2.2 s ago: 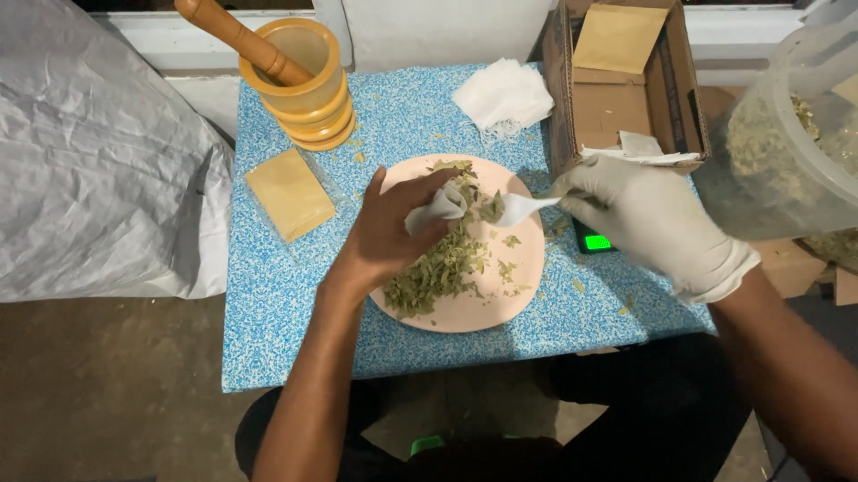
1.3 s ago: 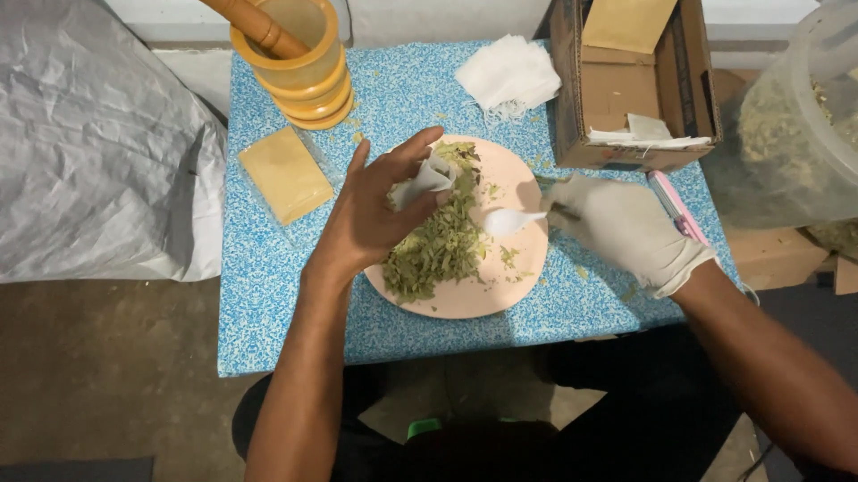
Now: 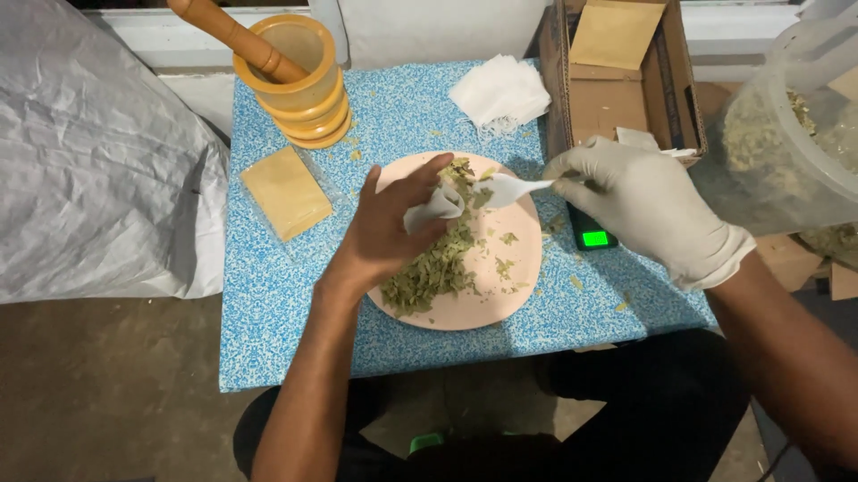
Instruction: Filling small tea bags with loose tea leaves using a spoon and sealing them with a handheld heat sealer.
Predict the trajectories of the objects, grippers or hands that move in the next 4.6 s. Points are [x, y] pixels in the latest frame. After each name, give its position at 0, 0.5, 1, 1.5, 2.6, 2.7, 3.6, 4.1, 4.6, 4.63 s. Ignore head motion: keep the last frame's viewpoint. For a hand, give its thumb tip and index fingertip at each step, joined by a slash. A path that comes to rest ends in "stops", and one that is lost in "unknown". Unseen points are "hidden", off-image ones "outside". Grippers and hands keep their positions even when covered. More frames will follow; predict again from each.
small white tea bag: [436, 206] [436, 207] [430, 198] [414, 179] [439, 207] [440, 207] [423, 198] [409, 193] [424, 184] [427, 183]
white plastic spoon: [516, 187] [495, 176] [486, 167] [487, 228] [476, 273] stops
left hand: [452, 223]/[453, 172] [456, 218]/[448, 154] [451, 210]/[445, 164] [435, 193]/[409, 121] [448, 225]/[440, 134] [449, 225]/[441, 134] [432, 215]/[414, 128] [425, 205]/[425, 147] [441, 191]/[394, 111] [443, 191]/[395, 112]
right hand: [555, 188]/[554, 180] [525, 168]/[531, 166] [529, 170]/[525, 162] [527, 225]/[530, 227] [482, 191]/[472, 179] [478, 190]/[471, 179] [472, 151]/[479, 148] [459, 155]/[466, 159] [472, 178]/[477, 162] [467, 193]/[474, 173]

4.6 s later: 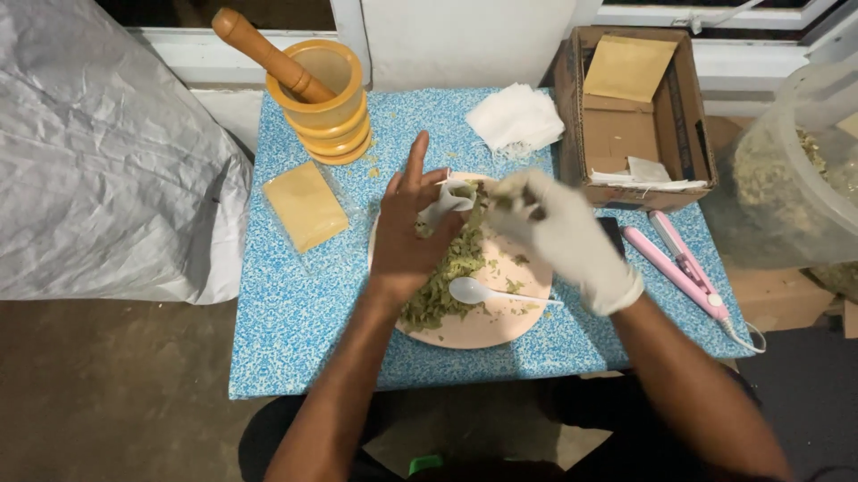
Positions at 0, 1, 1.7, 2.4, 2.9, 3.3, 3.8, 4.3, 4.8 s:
small white tea bag: [446, 202] [483, 208] [473, 207] [466, 206] [467, 203] [465, 209] [481, 208] [487, 210] [485, 199]
left hand: [462, 210]/[420, 134] [464, 217]/[470, 196] [465, 207]/[460, 205] [464, 213]/[463, 193] [457, 205]/[463, 205] [469, 217]/[463, 209] [476, 226]/[471, 201] [470, 221]/[475, 212] [455, 208]/[460, 198]
right hand: [485, 213]/[493, 194] [495, 209]/[497, 196] [502, 203]/[489, 199] [488, 216]/[489, 202] [491, 221]/[487, 207] [473, 221]/[484, 194] [501, 218]/[493, 167] [492, 214]/[489, 205] [530, 187]/[523, 152]

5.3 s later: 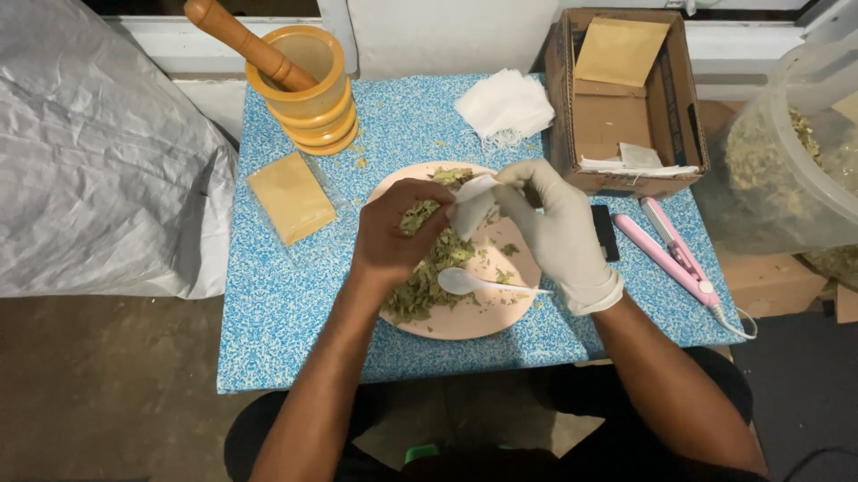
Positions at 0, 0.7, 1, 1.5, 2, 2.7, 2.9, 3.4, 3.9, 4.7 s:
left hand: [449, 207]/[449, 186] [444, 210]/[450, 200] [454, 210]/[451, 197] [450, 214]/[444, 206] [461, 221]/[448, 192] [463, 218]/[454, 178] [456, 217]/[447, 172] [452, 209]/[451, 179] [445, 199]/[445, 187] [467, 214]/[449, 172]
right hand: [493, 188]/[490, 182] [478, 214]/[477, 186] [483, 210]/[483, 203] [499, 189]/[479, 171] [470, 208]/[470, 197] [479, 203]/[472, 191] [490, 195]/[473, 191] [480, 205]/[484, 190] [483, 203]/[483, 195] [469, 213]/[475, 210]

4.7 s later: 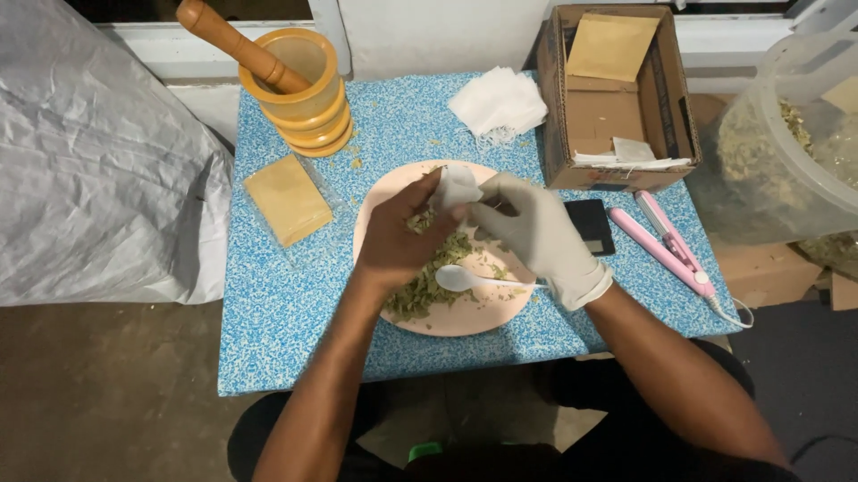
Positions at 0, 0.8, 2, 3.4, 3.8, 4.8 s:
small white tea bag: [457, 190] [414, 180] [412, 183] [461, 228] [458, 228] [412, 175]
white plastic spoon: [475, 280] [472, 278] [471, 279] [511, 192] [493, 189] [467, 280]
left hand: [463, 212]/[445, 170] [421, 182]/[419, 156] [415, 185]/[416, 152] [465, 234]/[465, 205] [461, 229]/[467, 204] [417, 186]/[414, 156]
right hand: [466, 211]/[471, 207] [494, 265]/[495, 251] [499, 275]/[495, 273] [555, 179]/[545, 173] [591, 153]/[565, 176] [509, 261]/[510, 262]

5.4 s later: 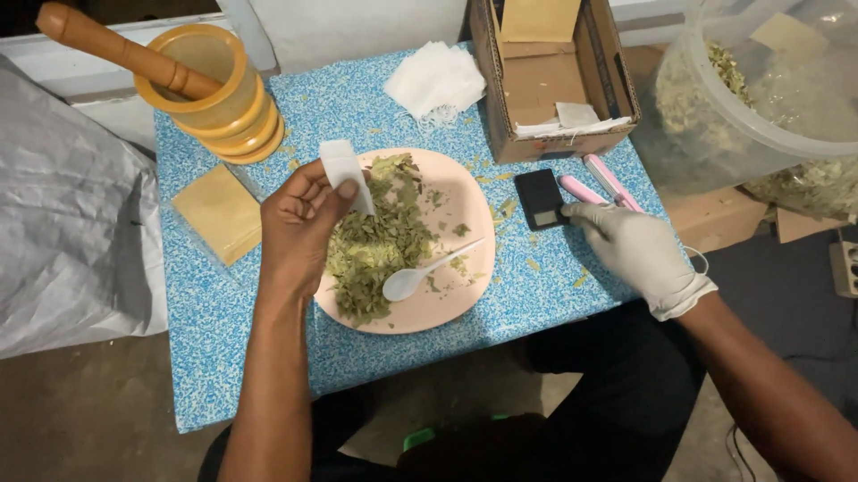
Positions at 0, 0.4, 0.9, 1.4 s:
small black digital scale: [540, 199] [531, 199] [508, 201] [505, 201]
right hand: [581, 223]/[566, 217] [555, 225]/[550, 214] [532, 225]/[531, 213] [533, 222]/[526, 207]

